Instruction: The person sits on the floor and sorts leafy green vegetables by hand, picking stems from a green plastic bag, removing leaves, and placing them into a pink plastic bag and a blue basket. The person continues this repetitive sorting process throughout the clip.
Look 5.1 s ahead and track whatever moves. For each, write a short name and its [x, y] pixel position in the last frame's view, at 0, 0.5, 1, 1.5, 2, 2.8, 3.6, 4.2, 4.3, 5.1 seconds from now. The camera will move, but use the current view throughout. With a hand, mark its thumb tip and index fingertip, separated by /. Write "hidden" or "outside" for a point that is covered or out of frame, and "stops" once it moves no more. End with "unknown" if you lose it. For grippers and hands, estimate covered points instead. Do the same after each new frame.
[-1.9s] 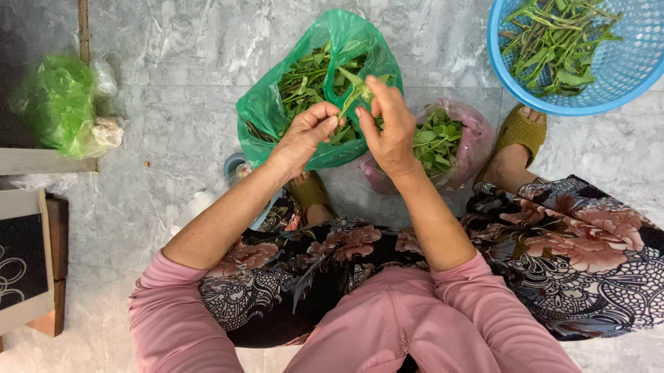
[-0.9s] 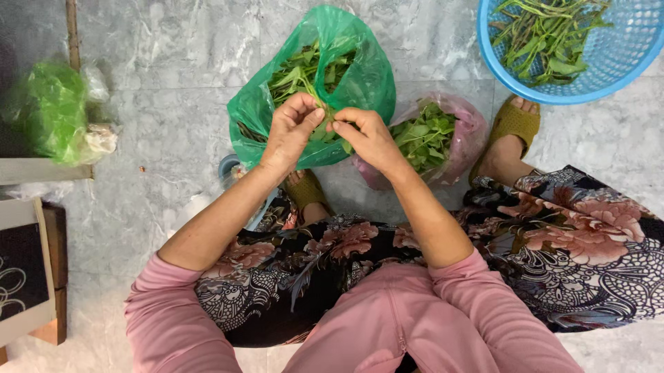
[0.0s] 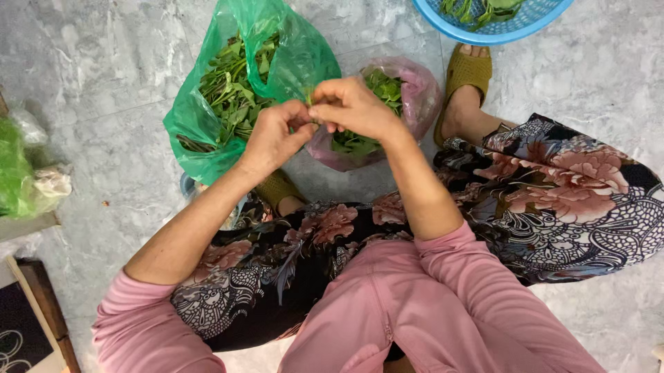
leafy green sprig: hidden hidden [251, 96] [261, 103] [295, 87] [288, 82] [294, 74] [280, 73] [283, 70] [257, 80]
left hand: [311, 129]/[307, 125] [254, 121]/[243, 105] [242, 90]/[245, 88] [253, 88]/[261, 80] [286, 116]/[290, 114] [282, 114]/[273, 104] [277, 108]/[265, 98] [275, 112]/[264, 107] [281, 110]/[270, 108] [275, 102]/[275, 99]
right hand: [314, 108]/[314, 108] [402, 26]/[390, 25] [320, 76]/[312, 69] [273, 133]/[271, 112] [295, 100]/[287, 96] [292, 104]/[294, 97] [327, 80]/[324, 83] [277, 112]/[282, 106] [277, 113]/[284, 106] [289, 120]/[290, 113]

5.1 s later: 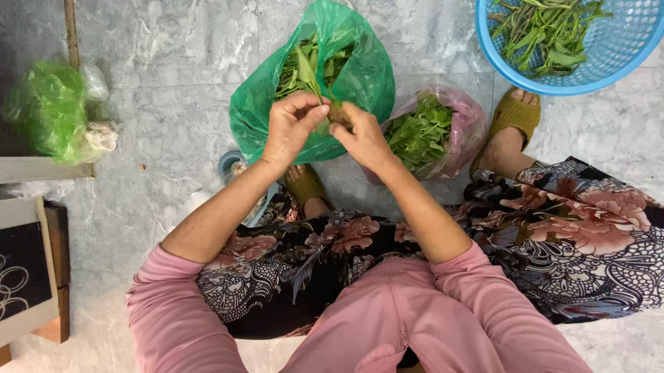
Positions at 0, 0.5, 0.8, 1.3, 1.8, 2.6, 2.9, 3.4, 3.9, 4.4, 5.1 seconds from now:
leafy green sprig: [314, 85] [314, 78] [333, 93] [327, 88] [324, 104] hidden hidden hidden hidden hidden hidden
leafy green sprig: hidden hidden hidden hidden hidden hidden hidden hidden [297, 69] [319, 101] [335, 103]
left hand: [327, 108]/[327, 105] [325, 105]/[329, 108] [330, 117]/[339, 128] [329, 115]/[332, 123] [337, 117]/[332, 117] [293, 128]/[288, 105] [298, 139]/[292, 116] [288, 136]/[298, 127] [286, 99]/[279, 99] [306, 101]/[304, 103] [335, 129]/[336, 128]
right hand: [333, 127]/[335, 120] [362, 99]/[353, 92] [343, 112]/[340, 100] [388, 103]/[387, 98] [369, 132]/[373, 124] [404, 84]/[402, 70] [329, 136]/[324, 123] [342, 126]/[338, 115] [350, 123]/[344, 112] [331, 128]/[332, 123] [346, 113]/[348, 108]

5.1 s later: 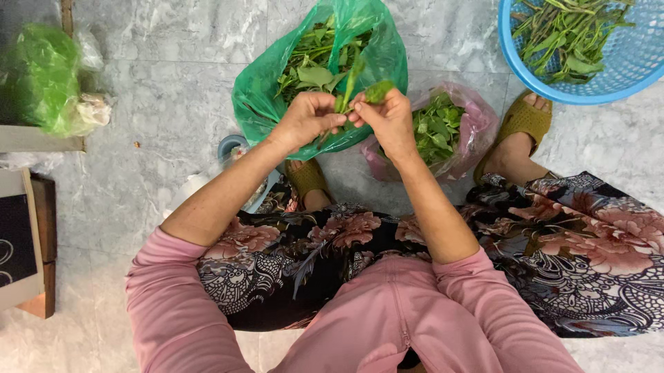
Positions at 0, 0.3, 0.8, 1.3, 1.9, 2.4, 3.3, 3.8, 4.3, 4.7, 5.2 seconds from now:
leafy green sprig: [348, 91] [343, 85] [358, 83] [366, 77] [339, 79] [321, 77] [318, 65] [338, 80] [345, 75] hidden hidden
leafy green sprig: [313, 77] [313, 77] [313, 77] [313, 77] [313, 77] [313, 77] [313, 77] [313, 77] [313, 77] [316, 85] [325, 67]
left hand: [345, 119]/[345, 117] [341, 115]/[337, 108] [349, 125]/[346, 115] [341, 108]/[348, 101] [339, 111]/[341, 102] [336, 100]/[332, 96] [337, 104]/[334, 92] [348, 117]/[352, 104] [345, 108]/[350, 100] [322, 119]/[310, 112] [324, 112]/[318, 108]
right hand: [358, 103]/[361, 98] [355, 110]/[353, 103] [364, 104]/[368, 99] [365, 98]/[366, 87] [349, 118]/[354, 114] [353, 110]/[346, 112] [406, 134]/[406, 114] [406, 127]/[410, 112] [352, 120]/[351, 120] [499, 44]/[501, 32] [360, 105]/[355, 98]

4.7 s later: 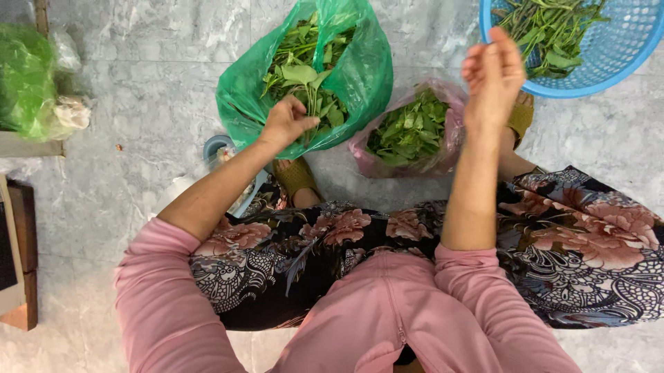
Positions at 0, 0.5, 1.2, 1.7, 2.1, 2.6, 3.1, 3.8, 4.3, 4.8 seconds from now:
leafy green sprig: [308, 85] [317, 66] [335, 68] [335, 67] [336, 68] [325, 73] [340, 82] [340, 72] [342, 72] [313, 65]
left hand: [315, 119]/[303, 112] [317, 112]/[311, 107] [331, 117]/[320, 110] [332, 119]/[321, 111] [330, 118]/[323, 111] [319, 102]/[314, 97] [324, 105]/[323, 100] [324, 116]/[324, 109] [324, 111]/[320, 108] [316, 102]/[310, 80]
right hand: [489, 40]/[490, 28] [352, 103]/[348, 96] [344, 106]/[340, 93] [352, 102]/[356, 95] [365, 91]/[363, 82] [340, 113]/[341, 107] [353, 95]/[354, 88] [342, 103]/[339, 92] [365, 85]/[362, 86] [390, 135]/[396, 118]

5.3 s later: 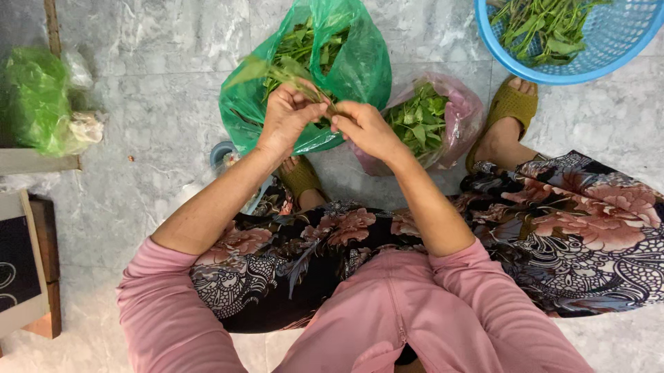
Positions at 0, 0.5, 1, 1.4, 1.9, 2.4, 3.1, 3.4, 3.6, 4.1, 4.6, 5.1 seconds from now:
leafy green sprig: [290, 81] [306, 122] [322, 76] [391, 90] hidden hidden hidden hidden hidden hidden hidden hidden
left hand: [323, 105]/[317, 97] [339, 113]/[332, 106] [338, 119]/[335, 108] [336, 127]/[338, 120] [268, 110]/[260, 98] [323, 109]/[324, 105] [327, 107]/[332, 106] [329, 110]/[336, 107] [331, 112]/[337, 111] [327, 109]/[328, 110] [331, 108]/[330, 110] [325, 101]/[325, 104]
right hand: [334, 120]/[329, 123] [361, 88]/[355, 94] [399, 119]/[399, 102] [385, 100]/[382, 99] [411, 70]/[404, 65] [353, 97]/[347, 83] [339, 107]/[342, 103] [346, 99]/[343, 96] [335, 106]/[335, 100] [340, 108]/[345, 102] [344, 104]/[339, 107] [329, 113]/[325, 117]

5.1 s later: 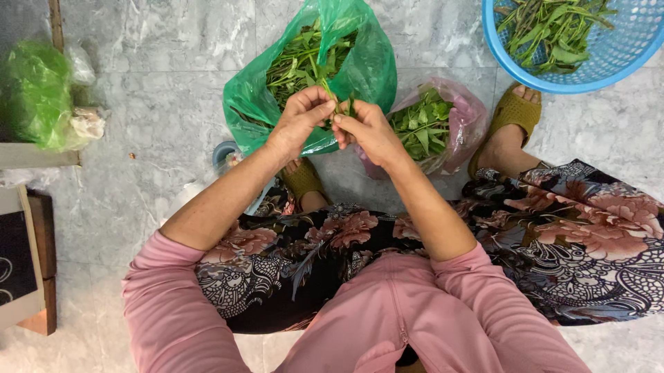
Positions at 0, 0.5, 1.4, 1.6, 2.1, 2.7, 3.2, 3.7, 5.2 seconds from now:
leafy green sprig: [327, 88] [324, 90] [354, 80] [376, 95] hidden hidden hidden hidden hidden
leafy green sprig: hidden hidden hidden hidden hidden [298, 90] [292, 63] [353, 76] [383, 82]
left hand: [334, 102]/[333, 105] [330, 102]/[333, 102] [347, 105]/[341, 100] [356, 122]/[350, 117] [278, 95]/[274, 82] [300, 104]/[300, 103] [267, 118]/[265, 113] [327, 104]/[319, 104] [340, 113]/[342, 107]
right hand: [337, 115]/[334, 118] [343, 109]/[335, 113] [378, 106]/[376, 96] [372, 101]/[370, 102] [429, 68]/[419, 63] [394, 80]/[386, 74] [346, 94]/[339, 88] [376, 80]/[373, 66] [364, 91]/[361, 77]

